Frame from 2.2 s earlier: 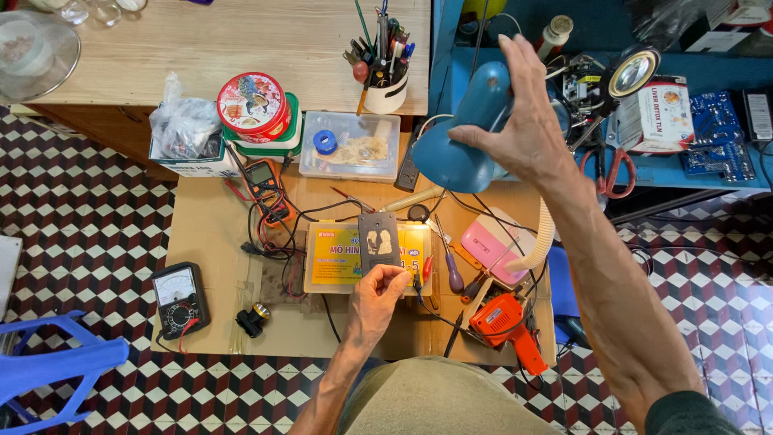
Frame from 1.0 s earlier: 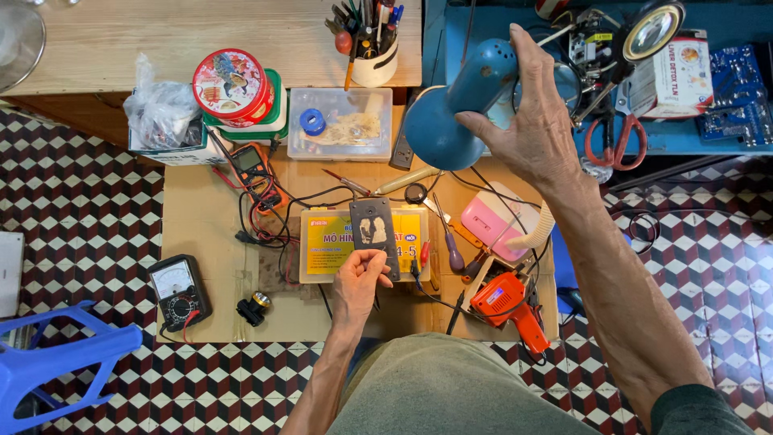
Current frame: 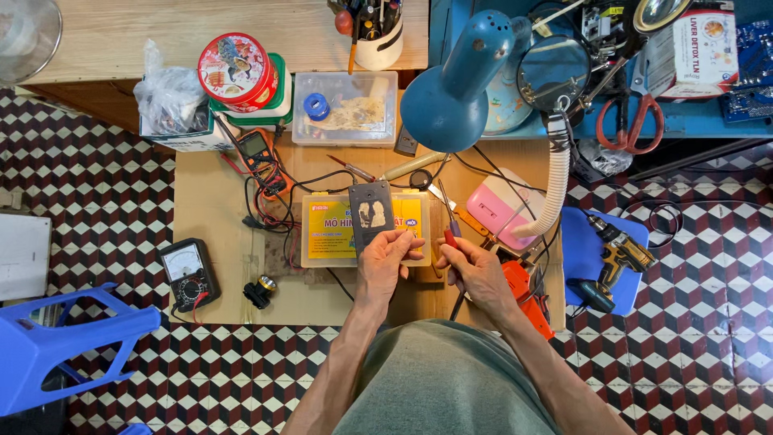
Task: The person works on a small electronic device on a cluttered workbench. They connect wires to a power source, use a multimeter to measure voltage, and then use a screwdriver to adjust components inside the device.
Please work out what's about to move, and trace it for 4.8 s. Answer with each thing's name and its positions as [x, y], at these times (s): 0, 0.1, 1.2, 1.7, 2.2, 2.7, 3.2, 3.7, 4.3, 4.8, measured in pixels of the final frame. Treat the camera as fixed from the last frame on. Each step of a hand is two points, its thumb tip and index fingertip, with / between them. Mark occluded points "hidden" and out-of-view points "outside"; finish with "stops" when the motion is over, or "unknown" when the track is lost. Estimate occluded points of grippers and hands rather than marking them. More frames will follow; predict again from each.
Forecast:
red and black alligator clip leads: [449, 240] [446, 241] [433, 242] [434, 245] [437, 238] [433, 243] [434, 262] [430, 285] [423, 288] [425, 280]
left hand: [406, 234]/[412, 235] [409, 233]/[414, 234] [420, 234]/[429, 233] [411, 229]/[416, 226] [410, 228]/[415, 227] [411, 225]/[416, 224] [419, 252]/[426, 250] [412, 266]/[414, 273] [404, 267]/[409, 272] [413, 273]/[420, 278]
right hand: [448, 249]/[440, 245] [447, 250]/[440, 244] [444, 246]/[431, 254] [437, 266]/[440, 244] [453, 258]/[457, 246] [452, 250]/[450, 240] [453, 263]/[442, 252] [449, 288]/[438, 284] [446, 305]/[437, 295] [441, 290]/[439, 278]

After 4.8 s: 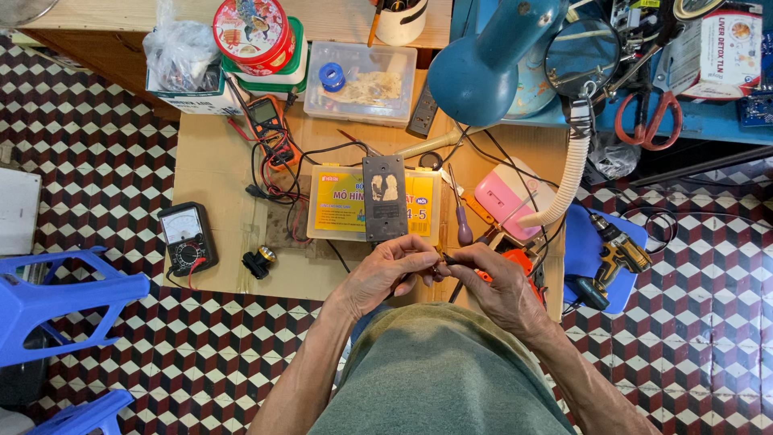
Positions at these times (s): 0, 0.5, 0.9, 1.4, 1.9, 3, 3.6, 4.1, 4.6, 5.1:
red and black alligator clip leads: [440, 261] [441, 264] [440, 263] [439, 263] [440, 265] [444, 205] [479, 191] [501, 217] [491, 230] [489, 237]
left hand: [427, 253]/[433, 259] [430, 259]/[433, 265] [429, 258]/[431, 264] [431, 259]/[433, 264] [429, 262]/[431, 267] [316, 205]/[313, 193] [274, 204]/[262, 199] [359, 225]/[318, 201] [398, 215]/[352, 184] [344, 209]/[365, 202]
right hand: [453, 273]/[450, 261] [453, 276]/[450, 262] [454, 276]/[450, 262] [448, 275]/[445, 263] [449, 277]/[444, 266] [451, 221]/[452, 201] [490, 197]/[492, 187] [515, 220]/[516, 209] [502, 231]/[503, 222] [498, 234]/[499, 226]

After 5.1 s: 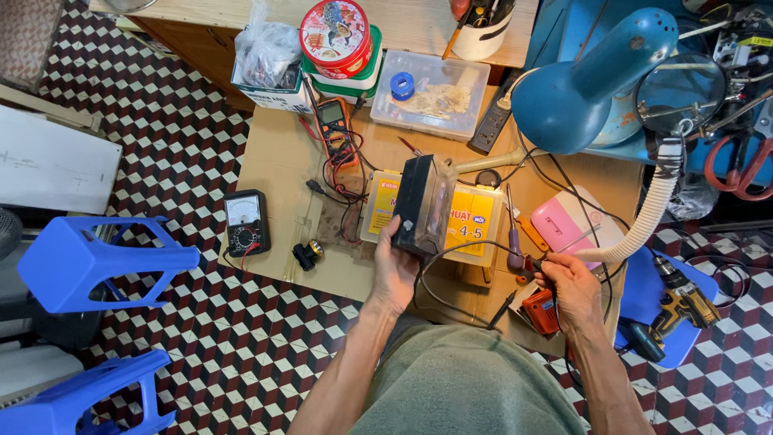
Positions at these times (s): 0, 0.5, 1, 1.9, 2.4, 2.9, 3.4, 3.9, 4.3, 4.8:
black battery charger: [424, 205] [422, 209] [423, 208] [436, 187] [441, 188] [440, 189] [439, 190] [434, 201] [426, 204] [430, 208]
red and black alligator clip leads: [534, 265] [538, 263] [535, 260] [488, 285] stops
left hand: [393, 219]/[413, 215] [384, 223]/[418, 224] [383, 220]/[418, 219] [399, 171]/[422, 187] [408, 172]/[419, 183] [405, 172]/[414, 183] [402, 173]/[414, 184] [391, 184]/[418, 199] [387, 190]/[417, 204] [392, 198]/[418, 209]
right hand: [546, 265]/[548, 256] [551, 264]/[552, 255] [548, 261]/[547, 251] [522, 194]/[520, 184] [464, 176]/[477, 156] [470, 182]/[474, 157] [471, 183]/[473, 159] [455, 186]/[463, 168] [456, 187]/[452, 179] [480, 239]/[489, 240]

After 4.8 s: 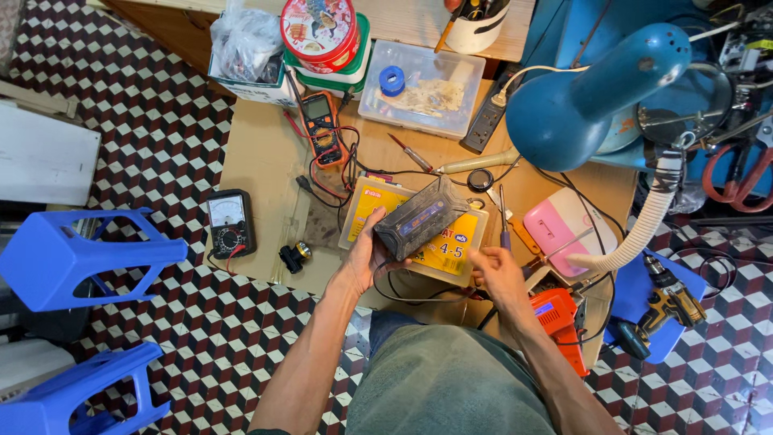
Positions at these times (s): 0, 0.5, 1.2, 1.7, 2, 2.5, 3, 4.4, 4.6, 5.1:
black battery charger: [419, 219] [423, 208] [422, 222] [395, 185] [408, 225] [400, 209] [417, 202] [417, 207] [414, 213] [415, 214]
left hand: [379, 209]/[407, 217] [398, 213]/[403, 199] [414, 263]/[374, 208] [381, 226]/[385, 209] [361, 235]/[404, 250] [349, 237]/[341, 227] [421, 237]/[387, 189] [425, 246]/[385, 191] [424, 244]/[385, 194] [426, 235]/[387, 192]
right hand: [472, 250]/[481, 249] [466, 242]/[470, 234] [466, 238]/[469, 237] [466, 239]/[470, 239] [467, 240]/[471, 240] [519, 222]/[510, 221] [545, 295]/[545, 282] [525, 226]/[530, 216] [515, 189]/[517, 190] [518, 180]/[512, 184]

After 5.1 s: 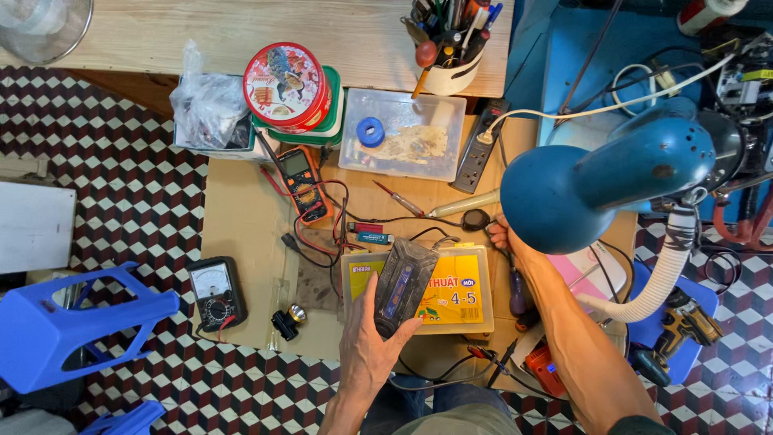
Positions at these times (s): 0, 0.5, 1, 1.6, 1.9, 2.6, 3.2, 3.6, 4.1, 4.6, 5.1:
black battery charger: [403, 286] [410, 287] [407, 301] [407, 301] [407, 301] [401, 291] [389, 294] [378, 295] [379, 290] [396, 279] [413, 275]
soldering iron with cream handle: [465, 204] [476, 215] [483, 243] [450, 247] [450, 247] [450, 247] [450, 247] [450, 247] [450, 247] hidden hidden
black power cord with plug: [498, 225] [522, 229] [529, 235] [458, 170] [496, 178] [495, 192] [476, 185] [468, 185] [474, 178] stops
left hand: [419, 322]/[372, 274] [421, 327]/[373, 277] [386, 221]/[372, 173] [458, 174]/[454, 171] [504, 190]/[501, 184] [410, 334]/[361, 279] [400, 330]/[351, 298] [396, 329]/[343, 307] [396, 325]/[343, 304] [406, 314]/[353, 294] [420, 311]/[370, 284]
right hand: [503, 217]/[497, 221] [562, 202]/[554, 198] [582, 224]/[576, 220] [490, 243]/[490, 233] [457, 210]/[466, 206] [481, 191]/[481, 189] [476, 185]/[473, 179] [473, 186]/[472, 180] [482, 181]/[481, 172] [467, 180]/[472, 169] [466, 183]/[470, 172]

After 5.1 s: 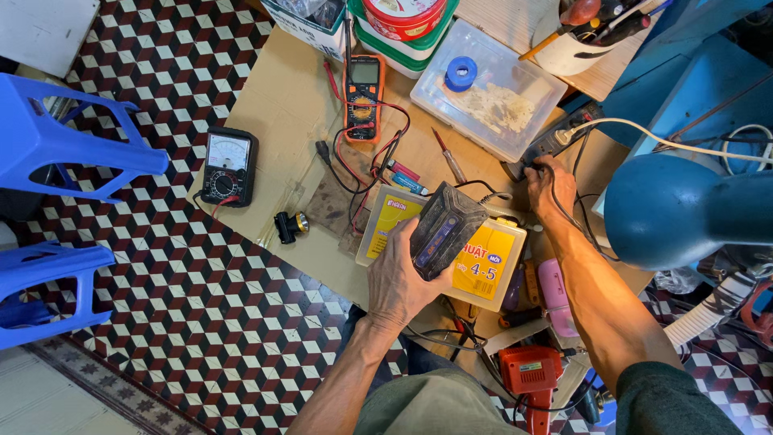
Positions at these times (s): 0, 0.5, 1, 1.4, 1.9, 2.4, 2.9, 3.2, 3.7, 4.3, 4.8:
black battery charger: [444, 231] [450, 234] [454, 232] [448, 235] [446, 233] [448, 235] [444, 237] [445, 235] [449, 227] [436, 213] [447, 214]
right hand: [528, 170]/[537, 161] [527, 172]/[535, 161] [526, 171]/[540, 160] [526, 174]/[538, 166] [525, 172]/[534, 166] [520, 170]/[533, 159] [523, 168]/[538, 160] [526, 168]/[540, 160] [520, 177]/[526, 179] [598, 346]/[583, 328] outside/[494, 426]

